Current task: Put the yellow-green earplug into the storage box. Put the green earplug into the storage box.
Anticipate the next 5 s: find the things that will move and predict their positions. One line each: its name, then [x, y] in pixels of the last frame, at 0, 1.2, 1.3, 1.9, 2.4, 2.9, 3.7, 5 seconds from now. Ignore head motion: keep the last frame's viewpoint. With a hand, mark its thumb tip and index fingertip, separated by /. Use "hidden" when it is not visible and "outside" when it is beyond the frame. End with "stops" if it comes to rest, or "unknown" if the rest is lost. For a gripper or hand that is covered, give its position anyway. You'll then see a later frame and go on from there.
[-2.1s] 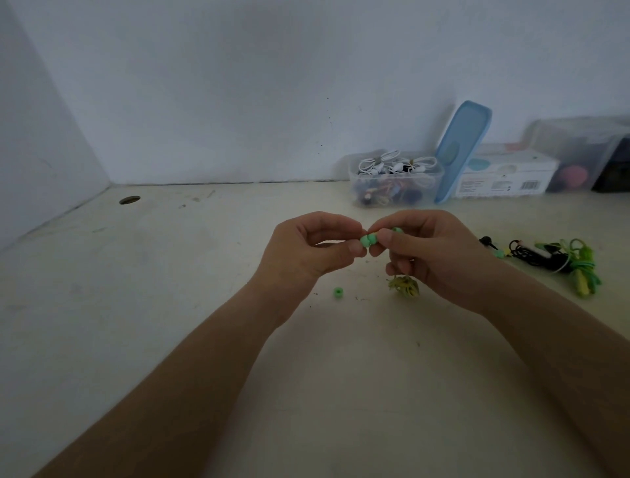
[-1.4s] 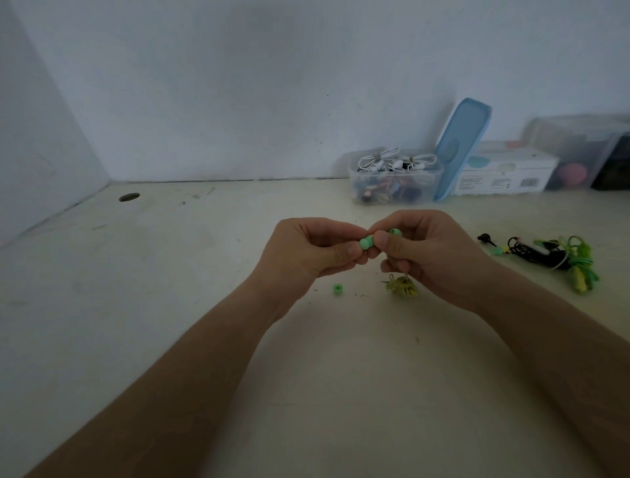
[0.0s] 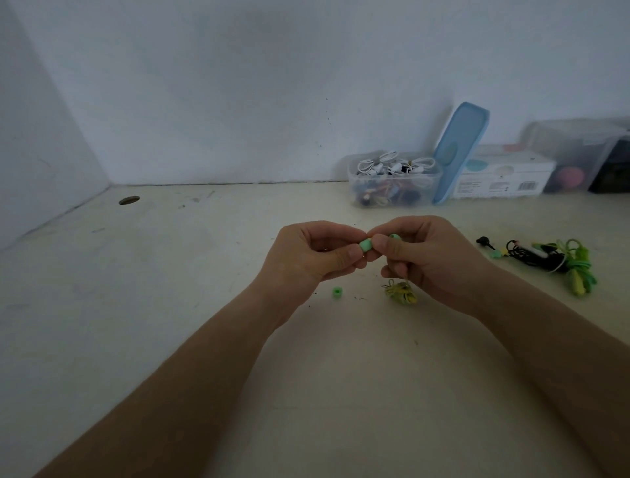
yellow-green wired earphones: [401, 289] [379, 185] [379, 172] [381, 155] [386, 152] hidden hidden hidden
left hand: [360, 253]/[364, 237] [391, 199]/[382, 179] [389, 185]/[385, 165] [375, 155]/[371, 150] [372, 157]/[375, 160] [380, 160]/[384, 159] [375, 158]/[384, 161] [518, 268]/[518, 239]
right hand: [373, 244]/[361, 242] [400, 167]/[398, 173] [404, 156]/[405, 160] [398, 146]/[391, 153] [404, 166]/[391, 170] [399, 169]/[386, 151] [397, 160]/[395, 158] [589, 251]/[592, 237]

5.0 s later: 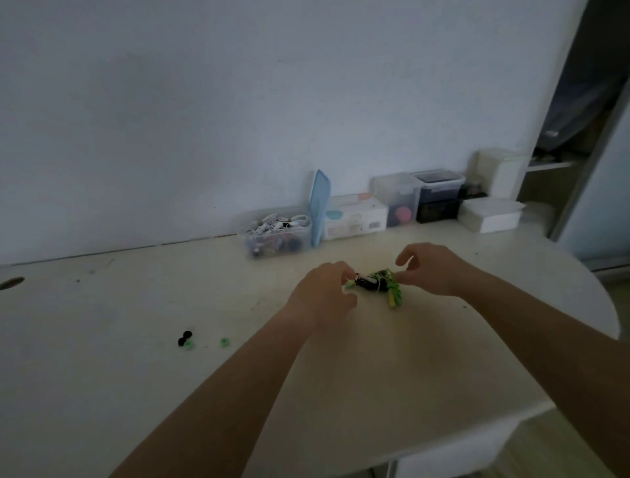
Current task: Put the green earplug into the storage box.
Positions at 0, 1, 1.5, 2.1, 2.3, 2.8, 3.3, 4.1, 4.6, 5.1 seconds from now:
green wired earphones: [391, 287] [326, 227] [280, 267] [304, 314] [274, 335] [283, 333] [292, 330] [274, 315] stops
green silicone ear tip: [224, 342] [224, 342] [224, 342] [224, 342] hidden hidden hidden [243, 294] stops
left hand: [352, 296]/[353, 274] [293, 237]/[312, 242] [237, 321]/[254, 320] [218, 333]/[226, 321] [228, 332]/[232, 326] [227, 306]/[233, 298] [230, 298]/[230, 287] [239, 302]/[239, 287] stops
right hand: [393, 276]/[397, 265] [319, 225]/[306, 211] [269, 268]/[257, 259] [297, 310]/[295, 296] [260, 317]/[258, 310] [269, 335]/[265, 329] [265, 316]/[265, 313] [255, 289]/[254, 281] [252, 292]/[249, 287] [253, 296]/[249, 289]

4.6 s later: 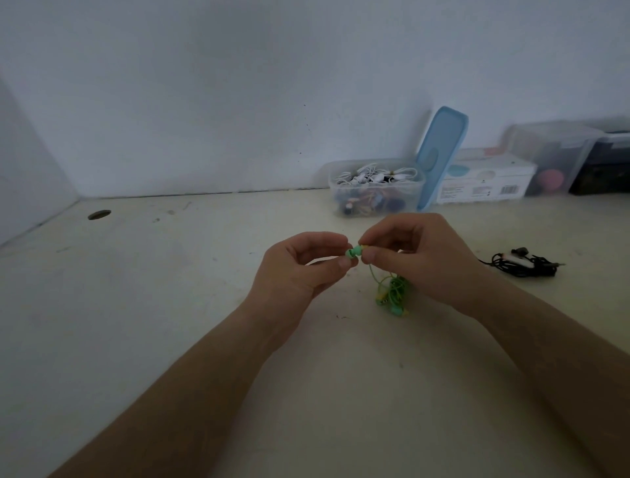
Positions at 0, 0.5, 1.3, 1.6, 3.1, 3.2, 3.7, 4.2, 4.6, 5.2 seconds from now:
green silicone ear tip: [350, 253] [354, 255] [358, 264] [359, 264] [360, 260] [359, 259] [359, 251] [357, 249] [360, 253] [341, 275]
left hand: [349, 263]/[347, 243] [349, 263]/[348, 247] [353, 271]/[354, 253] [353, 272]/[354, 253] [353, 268]/[356, 252] [353, 270]/[355, 254] [353, 260]/[353, 247] [355, 256]/[356, 242] [353, 262]/[358, 245] [338, 277]/[357, 269]
right hand: [362, 253]/[360, 245] [365, 258]/[362, 248] [368, 265]/[362, 255] [367, 264]/[362, 257] [367, 260]/[359, 250] [367, 259]/[358, 251] [371, 254]/[361, 247] [366, 250]/[361, 242] [367, 254]/[362, 246] [411, 253]/[396, 258]

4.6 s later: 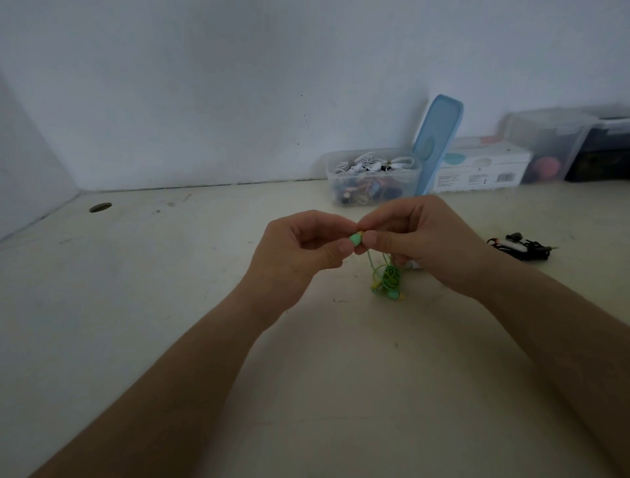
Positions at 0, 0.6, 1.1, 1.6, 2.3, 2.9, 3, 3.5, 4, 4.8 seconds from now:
green wired earphones: [387, 278] [388, 277] [375, 285] [365, 271] [345, 267] [340, 266] [341, 267] [345, 268] [347, 269] [349, 272]
green silicone ear tip: [355, 239] [338, 261] [331, 266] [331, 266] [331, 266] hidden hidden hidden hidden hidden
green silicone ear tip: hidden hidden [272, 293] [272, 293] [298, 266] [322, 242] [322, 241] [322, 241] [323, 244] [326, 254]
left hand: [349, 246]/[354, 230] [335, 262]/[353, 255] [289, 214]/[296, 215] [274, 285]/[281, 274] [312, 255]/[312, 240] [313, 245]/[320, 236] [314, 247]/[322, 235] [315, 247]/[319, 233] [316, 248]/[319, 233] [320, 260]/[323, 240]
right hand: [363, 238]/[357, 230] [406, 238]/[391, 242] [379, 304]/[378, 286] [362, 261]/[360, 261] [336, 255]/[337, 254] [339, 244]/[333, 235] [340, 244]/[333, 237] [338, 245]/[332, 239] [339, 246]/[332, 240] [341, 254]/[332, 245]

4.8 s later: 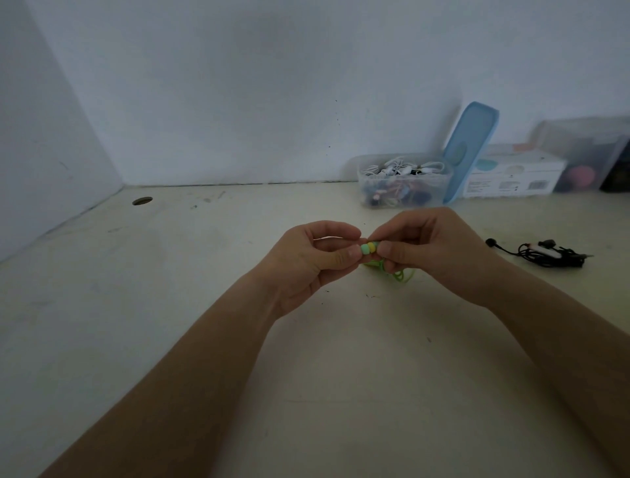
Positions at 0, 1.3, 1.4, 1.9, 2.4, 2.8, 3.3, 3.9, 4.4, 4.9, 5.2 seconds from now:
green wired earphones: [386, 268] [385, 269] [386, 270] [384, 271] [384, 270] [383, 270] [383, 270] [379, 270] [376, 261] [379, 247] [387, 201]
green silicone ear tip: [365, 249] [368, 247] [367, 246] [369, 243] [369, 238] [367, 237] [368, 236] hidden hidden hidden hidden
left hand: [359, 254]/[362, 236] [361, 253]/[359, 237] [362, 252]/[361, 236] [360, 251]/[360, 235] [360, 242]/[363, 229] [358, 242]/[365, 231] [359, 239]/[367, 231] [346, 232]/[354, 222] [348, 251]/[367, 237] [357, 256]/[367, 237] [378, 208]/[374, 193]
right hand: [379, 251]/[370, 242] [374, 248]/[371, 240] [374, 247]/[370, 239] [382, 247]/[372, 240] [379, 240]/[373, 234] [379, 239]/[373, 233] [379, 237]/[373, 234] [383, 227]/[385, 224] [377, 273]/[367, 250] [375, 255]/[375, 228] [385, 200]/[387, 179]

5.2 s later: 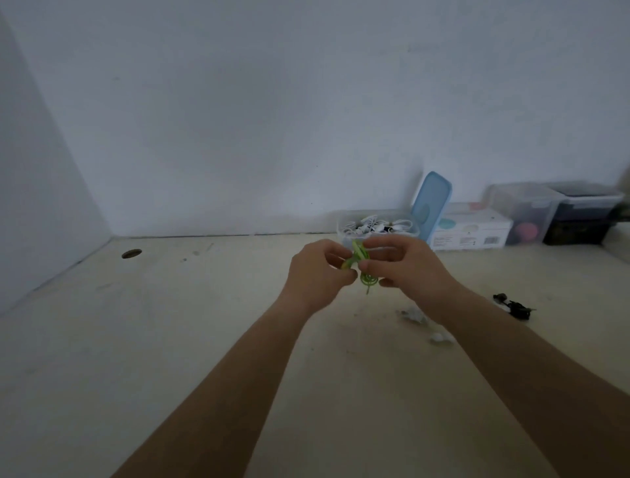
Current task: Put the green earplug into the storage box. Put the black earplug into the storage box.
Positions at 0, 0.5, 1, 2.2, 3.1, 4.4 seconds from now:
green wired earphones: [362, 264] [379, 209] [389, 223] stops
black wired earphones: [514, 307] [514, 307] [514, 307] [430, 272] [367, 362] [339, 334]
left hand: [354, 272]/[350, 258] [372, 222]/[368, 203] [382, 237]/[387, 239] [398, 309]/[385, 275] [338, 353]/[331, 357] [289, 338]/[294, 323]
right hand: [360, 267]/[361, 247] [385, 210]/[383, 194] [414, 215]/[402, 214] [422, 261]/[413, 251] [352, 373]/[338, 359] [319, 290]/[312, 296]

